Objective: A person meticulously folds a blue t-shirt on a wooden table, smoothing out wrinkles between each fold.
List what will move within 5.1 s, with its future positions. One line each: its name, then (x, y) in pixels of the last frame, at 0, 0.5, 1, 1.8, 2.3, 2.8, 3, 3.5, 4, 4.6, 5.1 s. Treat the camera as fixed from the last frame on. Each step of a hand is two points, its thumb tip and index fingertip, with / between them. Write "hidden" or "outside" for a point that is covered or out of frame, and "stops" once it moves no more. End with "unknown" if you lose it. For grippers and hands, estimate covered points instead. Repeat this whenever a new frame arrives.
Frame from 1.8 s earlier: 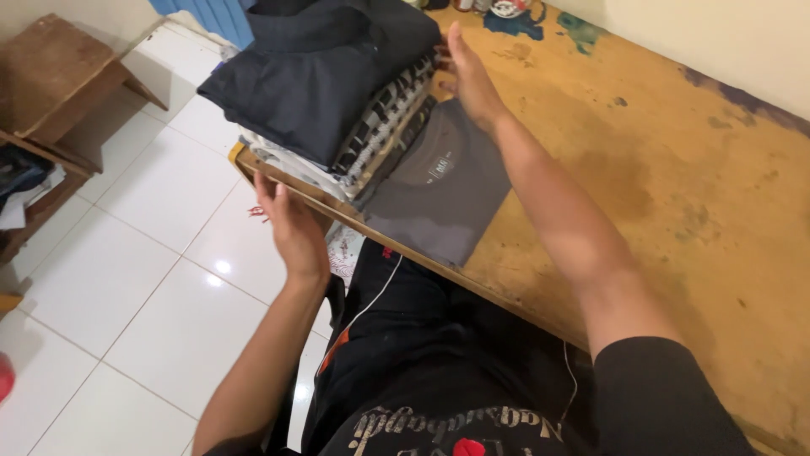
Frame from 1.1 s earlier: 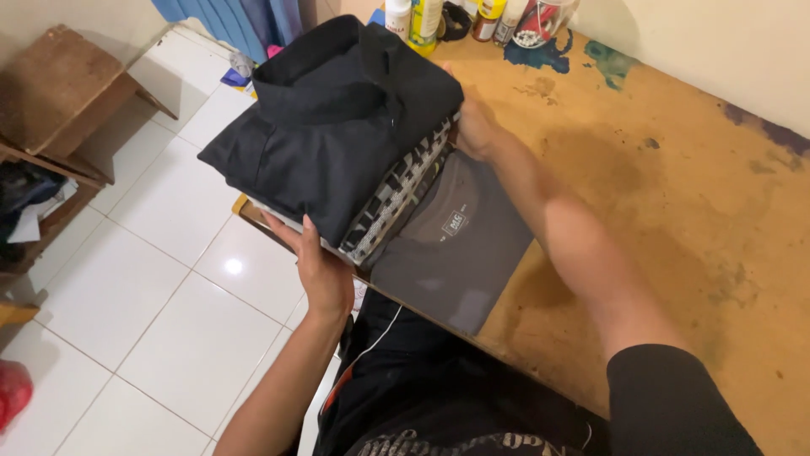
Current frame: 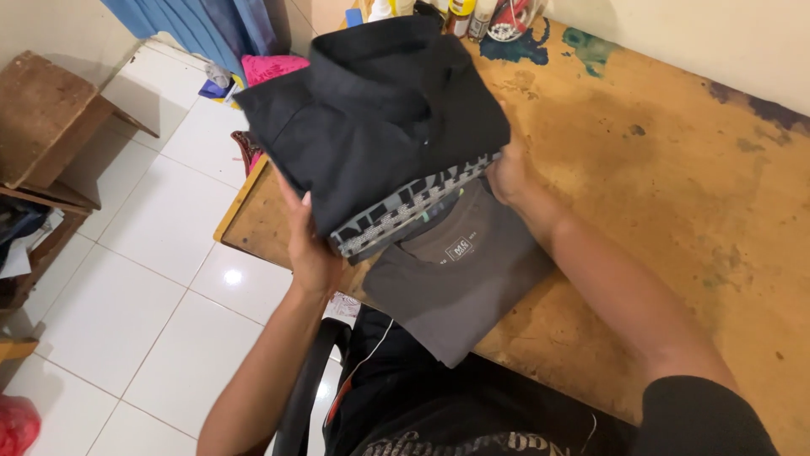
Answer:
stack of folded shirts with black shirt on top: (377, 133) (471, 87) (474, 74) (451, 61) (451, 60) (455, 59) (456, 61) (457, 79) stops
folded gray t-shirt: (456, 276) (456, 276) (456, 276) (456, 276) (456, 276) (456, 276) (456, 276) (456, 276) (465, 278) (356, 240) (338, 238)
left hand: (302, 183)/(265, 150) (384, 90)/(370, 52) (372, 61)/(397, 49) (379, 142)/(351, 52) (343, 77)/(344, 30) (364, 12)/(375, 19) (384, 29)/(385, 38) (343, 58)/(342, 50) (410, 335)/(468, 314) (276, 229)/(300, 205) (301, 246)/(306, 212)
right hand: (495, 105)/(489, 81) (571, 151)/(562, 122) (606, 113)/(576, 89) (463, 164)/(534, 87) (463, 164)/(534, 83) (475, 161)/(542, 84) (478, 161)/(542, 86) (503, 189)/(569, 124) (500, 303)/(497, 249) (402, 323)/(386, 261) (380, 319)/(367, 253)

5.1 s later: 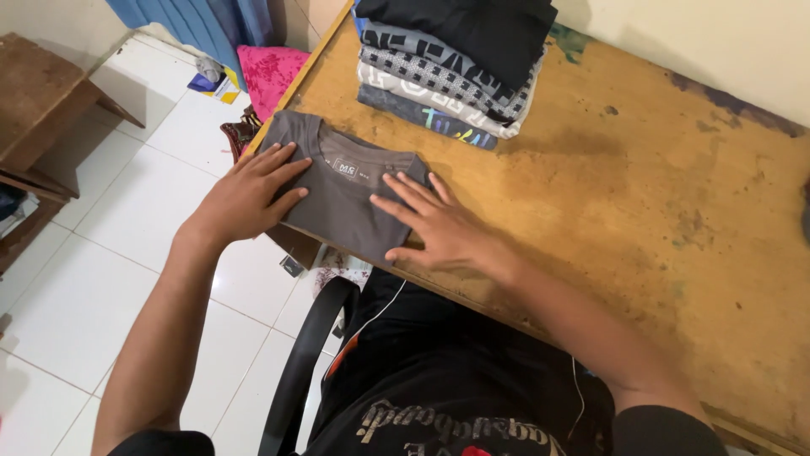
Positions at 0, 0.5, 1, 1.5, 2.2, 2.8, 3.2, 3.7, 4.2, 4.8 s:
stack of folded shirts with black shirt on top: (453, 53) (453, 53) (452, 48) (454, 62) (404, 71) (371, 61) (375, 45) stops
folded gray t-shirt: (342, 190) (342, 195) (342, 195) (342, 195) (342, 195) (342, 195) (342, 195) (338, 185) (339, 184) (331, 173)
left hand: (308, 192)/(312, 163) (337, 67)/(344, 66) outside/(417, 16) outside/(409, 9) outside/(355, 23) outside/(311, 0) (309, 141)/(300, 101) (336, 185)/(338, 146) (334, 184)/(335, 145) (531, 203)/(532, 180)
right hand: (383, 259)/(370, 200) (567, 105)/(553, 108) (553, 63)/(534, 59) (541, 88)/(521, 77) (494, 100)/(503, 96) (453, 76)/(476, 82) (457, 95)/(463, 85) (379, 237)/(367, 188) (418, 240)/(405, 193) (552, 223)/(559, 186)

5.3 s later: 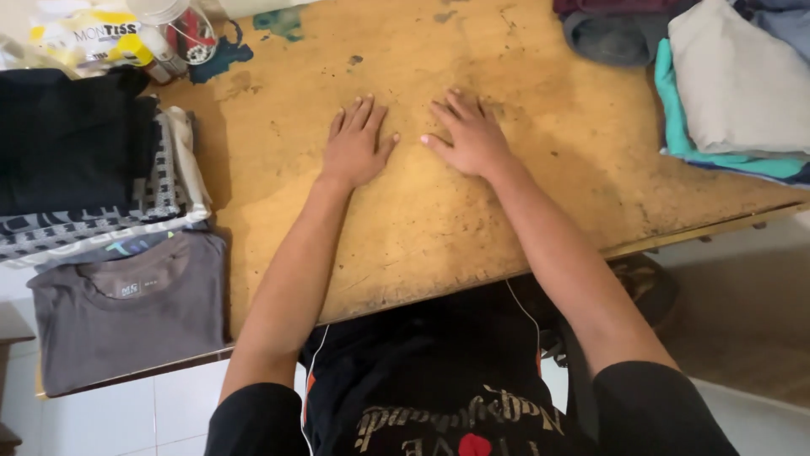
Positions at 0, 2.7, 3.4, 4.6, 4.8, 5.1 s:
navy blue t-shirt with white print: hidden outside outside (384, 99) (376, 151) (340, 162)
left hand: (397, 138)/(384, 110) outside outside (259, 64)/(235, 66) (339, 120)/(317, 118) (372, 146)/(358, 146)

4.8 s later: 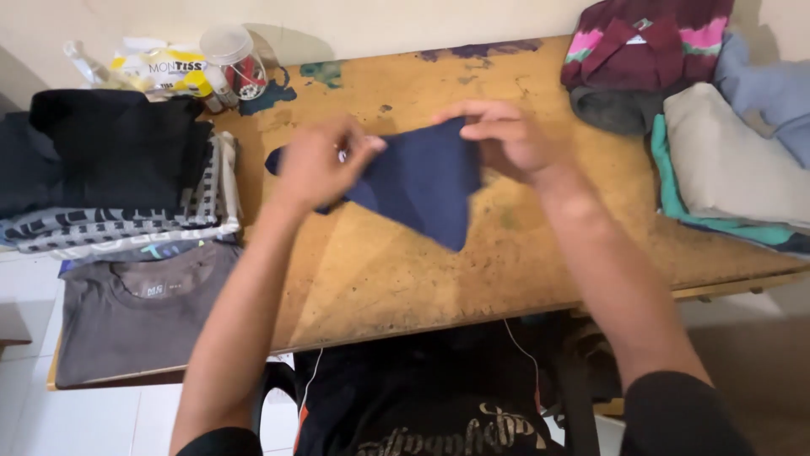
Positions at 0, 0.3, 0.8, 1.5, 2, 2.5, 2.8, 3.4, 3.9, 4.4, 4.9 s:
navy blue t-shirt with white print: (402, 175) (368, 183) (365, 188) (377, 209) (389, 216) (393, 223) (417, 213) (417, 218) (415, 230) (430, 205) (421, 184)
left hand: (373, 145)/(354, 142) (398, 172)/(385, 170) (367, 166)/(378, 161) (310, 150)/(313, 170) (386, 199)/(380, 185) (379, 187)/(387, 177) (381, 188)/(385, 200) (360, 154)/(358, 146) (392, 197)/(391, 170) (323, 174)/(324, 177) (286, 139)/(284, 118)
right hand: (464, 135)/(436, 119) (415, 170)/(406, 113) (383, 198)/(398, 186) (461, 222)/(445, 230) (422, 170)/(435, 185) (394, 195)/(417, 158) (433, 150)/(431, 152) (426, 171)/(434, 146) (413, 181)/(410, 178) (522, 107)/(496, 105) (510, 100)/(524, 104)

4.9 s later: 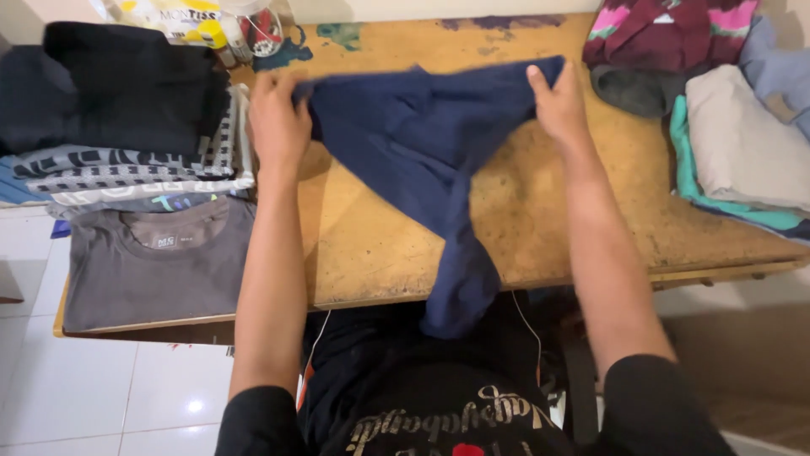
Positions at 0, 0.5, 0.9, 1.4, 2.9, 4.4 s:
navy blue t-shirt with white print: (437, 152) (425, 156) (429, 160) (447, 169) (434, 144) (425, 175)
left hand: (302, 95)/(302, 72) (408, 162)/(389, 138) (407, 148)/(380, 147) (329, 95)/(332, 86) (361, 205)/(370, 142) (367, 256)/(372, 253)
right hand: (532, 70)/(545, 75) (443, 159)/(439, 150) (457, 148)/(466, 142) (475, 146)/(492, 131) (477, 195)/(494, 184) (543, 242)/(536, 224)

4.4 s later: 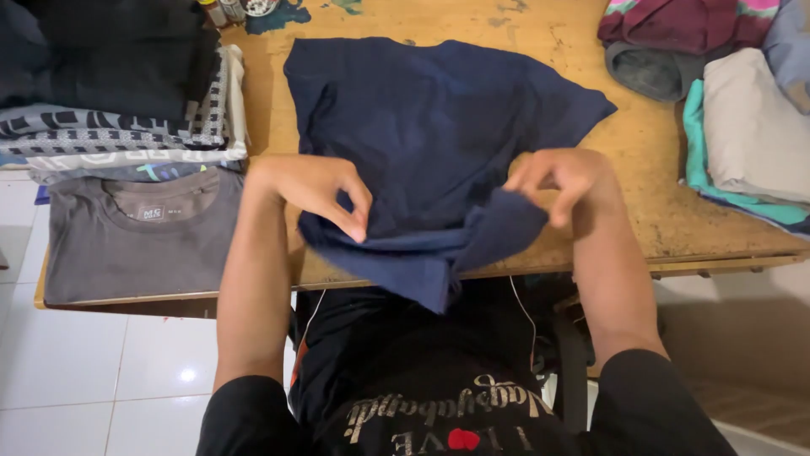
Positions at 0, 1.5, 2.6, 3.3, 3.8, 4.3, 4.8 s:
navy blue t-shirt with white print: (430, 155) (435, 152) (444, 131) (447, 125) (448, 145) (441, 141) (443, 148)
left hand: (366, 237)/(372, 234) (373, 68)/(350, 44) (380, 17)/outside (416, 118)/(415, 99) (354, 182)/(343, 144) (361, 251)/(354, 202) (333, 259)/(316, 233)
right hand: (551, 230)/(544, 211) (506, 64)/(527, 43) (487, 22)/outside (491, 110)/(493, 101) (552, 170)/(551, 154) (530, 232)/(529, 189) (565, 243)/(574, 245)

